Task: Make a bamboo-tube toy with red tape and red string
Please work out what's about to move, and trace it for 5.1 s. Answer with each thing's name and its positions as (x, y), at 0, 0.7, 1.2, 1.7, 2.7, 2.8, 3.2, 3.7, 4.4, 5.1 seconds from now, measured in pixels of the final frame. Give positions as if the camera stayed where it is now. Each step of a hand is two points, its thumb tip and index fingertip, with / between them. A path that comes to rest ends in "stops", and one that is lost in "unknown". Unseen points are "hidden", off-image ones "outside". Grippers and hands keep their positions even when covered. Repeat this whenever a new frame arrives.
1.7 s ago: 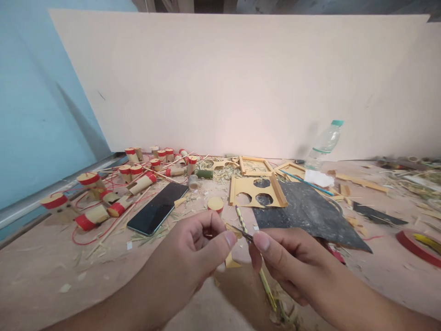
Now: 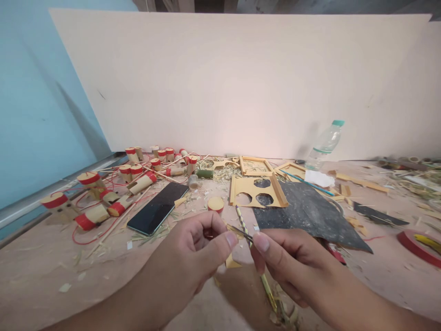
small pink-handled snips: (249, 237) (249, 239) (249, 241) (248, 242) (254, 221) (254, 220) (257, 212) (263, 201) (258, 205) (266, 217)
thin yellow leaf-shaped sliver: (237, 234) (239, 239) (242, 243) (244, 246) (212, 300) stops
thin yellow leaf-shaped sliver: hidden hidden hidden hidden (228, 243) (228, 243) (228, 243) hidden hidden (241, 238)
left hand: (244, 233)/(229, 254) (246, 238)/(227, 255) (246, 241)/(230, 259) (246, 241)/(228, 259) (195, 306)/(196, 310) (193, 306)/(193, 314) (217, 257)/(206, 271) (226, 238)/(229, 245) (226, 241)/(225, 252) (243, 233)/(237, 245)
right hand: (248, 233)/(262, 276) (248, 236)/(266, 279) (246, 237)/(262, 281) (245, 234)/(266, 277) (256, 216)/(256, 256) (257, 216)/(255, 254) (262, 209)/(257, 243) (263, 200)/(257, 226) (260, 203)/(255, 230) (243, 226)/(259, 240)

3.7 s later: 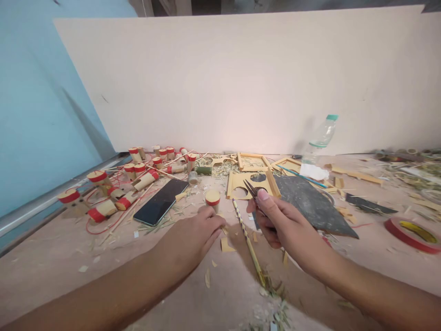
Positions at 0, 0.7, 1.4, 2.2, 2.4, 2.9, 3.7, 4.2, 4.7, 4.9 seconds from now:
small pink-handled snips: (254, 192) (250, 196) (256, 206) (249, 216) (249, 216) (241, 218) (240, 222) stops
thin yellow leaf-shaped sliver: hidden hidden (234, 225) (234, 227) (233, 228) (225, 210) stops
left hand: (223, 228)/(226, 234) (222, 231)/(222, 240) (236, 221)/(230, 232) (234, 234)/(230, 241) (236, 230)/(227, 239) (228, 208)/(224, 227) (228, 211)/(218, 232) stops
right hand: (252, 191)/(249, 215) (250, 194)/(247, 218) (235, 214)/(250, 226) (228, 236)/(249, 241) (228, 232)/(251, 241) (242, 213)/(245, 249) (240, 217)/(244, 254) stops

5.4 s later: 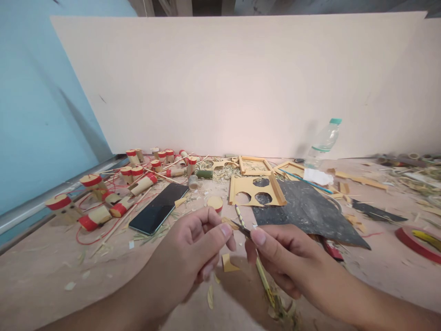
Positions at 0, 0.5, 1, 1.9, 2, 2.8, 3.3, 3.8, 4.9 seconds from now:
thin yellow leaf-shaped sliver: (229, 222) (230, 223) (230, 223) (231, 224) (231, 224) (231, 225) (231, 226) (233, 227) (238, 235)
left hand: (238, 220)/(228, 243) (240, 222)/(230, 242) (238, 222)/(227, 244) (238, 222)/(229, 245) (238, 221)/(229, 245) (240, 224)/(231, 246) (239, 224)/(229, 247) (238, 226)/(228, 248) (245, 232)/(234, 252)
right hand: (248, 227)/(251, 268) (247, 228)/(251, 268) (248, 230)/(253, 271) (246, 228)/(256, 271) (247, 228)/(257, 271) (247, 230)/(254, 270) (246, 230)/(260, 271) (245, 231)/(255, 271) (245, 234)/(256, 273)

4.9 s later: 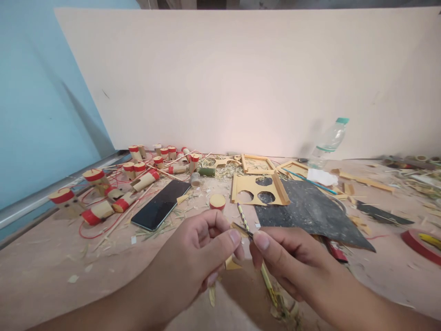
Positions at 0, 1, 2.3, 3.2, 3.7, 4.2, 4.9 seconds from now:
small pink-handled snips: (249, 234) (268, 235) (251, 232) (252, 231) (251, 232) (251, 231) (250, 236)
thin yellow leaf-shaped sliver: (241, 234) (247, 245) (239, 236) (239, 236) (240, 236) stops
left hand: (249, 231)/(237, 251) (247, 247)/(238, 258) (242, 231)/(230, 247) (243, 233)/(230, 251) (243, 234)/(232, 250) (243, 237)/(230, 251) (241, 239)/(227, 252)
right hand: (249, 233)/(259, 272) (243, 253)/(270, 259) (250, 229)/(266, 273) (251, 225)/(264, 272) (251, 227)/(265, 274) (252, 228)/(273, 275) (247, 230)/(269, 274)

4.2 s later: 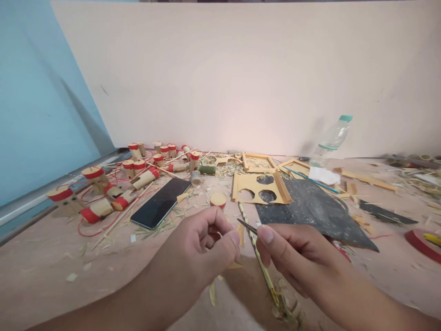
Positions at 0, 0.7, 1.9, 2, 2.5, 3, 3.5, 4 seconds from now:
small pink-handled snips: (253, 230) (251, 235) (255, 224) (256, 219) (250, 214) (251, 211) (250, 214) (249, 215)
thin yellow leaf-shaped sliver: (240, 236) (239, 238) (241, 240) (242, 238) (238, 234) (206, 287) (225, 297) (223, 299)
left hand: (244, 236)/(230, 251) (242, 238)/(228, 251) (244, 243)/(229, 253) (245, 234)/(231, 248) (239, 228)/(230, 236) (203, 277)/(198, 287) (212, 290)/(210, 299) (206, 289)/(214, 290)
right hand: (254, 227)/(275, 274) (249, 229)/(271, 274) (255, 220)/(274, 265) (255, 215)/(270, 255) (247, 216)/(254, 233) (250, 214)/(265, 239) (249, 215)/(263, 239) (249, 218)/(263, 241)

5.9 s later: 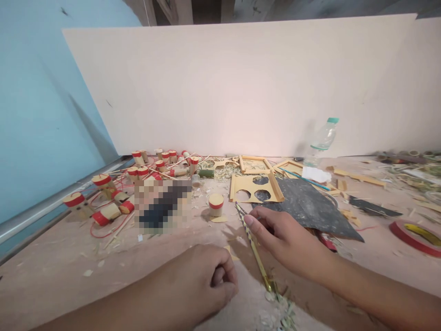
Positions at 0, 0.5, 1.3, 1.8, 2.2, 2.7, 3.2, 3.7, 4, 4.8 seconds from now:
small pink-handled snips: (244, 213) (243, 214) (243, 214) (243, 214) (243, 213) (243, 214) (244, 214) (248, 215) (267, 220) (291, 270)
thin yellow leaf-shaped sliver: hidden (235, 293) (229, 294) (225, 284) (223, 278) (225, 289) (221, 283) stops
left hand: (229, 289)/(229, 296) (229, 281)/(230, 287) (223, 301)/(237, 303) (221, 298)/(233, 296) (223, 270)/(227, 278) (223, 283)/(229, 284) (212, 278)/(216, 279) (218, 234)/(211, 250) (218, 234)/(212, 248) (222, 253)/(223, 252)
right hand: (242, 217)/(256, 236) (242, 217)/(256, 236) (243, 217)/(255, 237) (243, 218)/(257, 237) (243, 218)/(254, 237) (243, 218)/(252, 236) (243, 219)/(253, 237) (247, 218)/(255, 233) (262, 225)/(279, 240) (280, 252)/(280, 264)

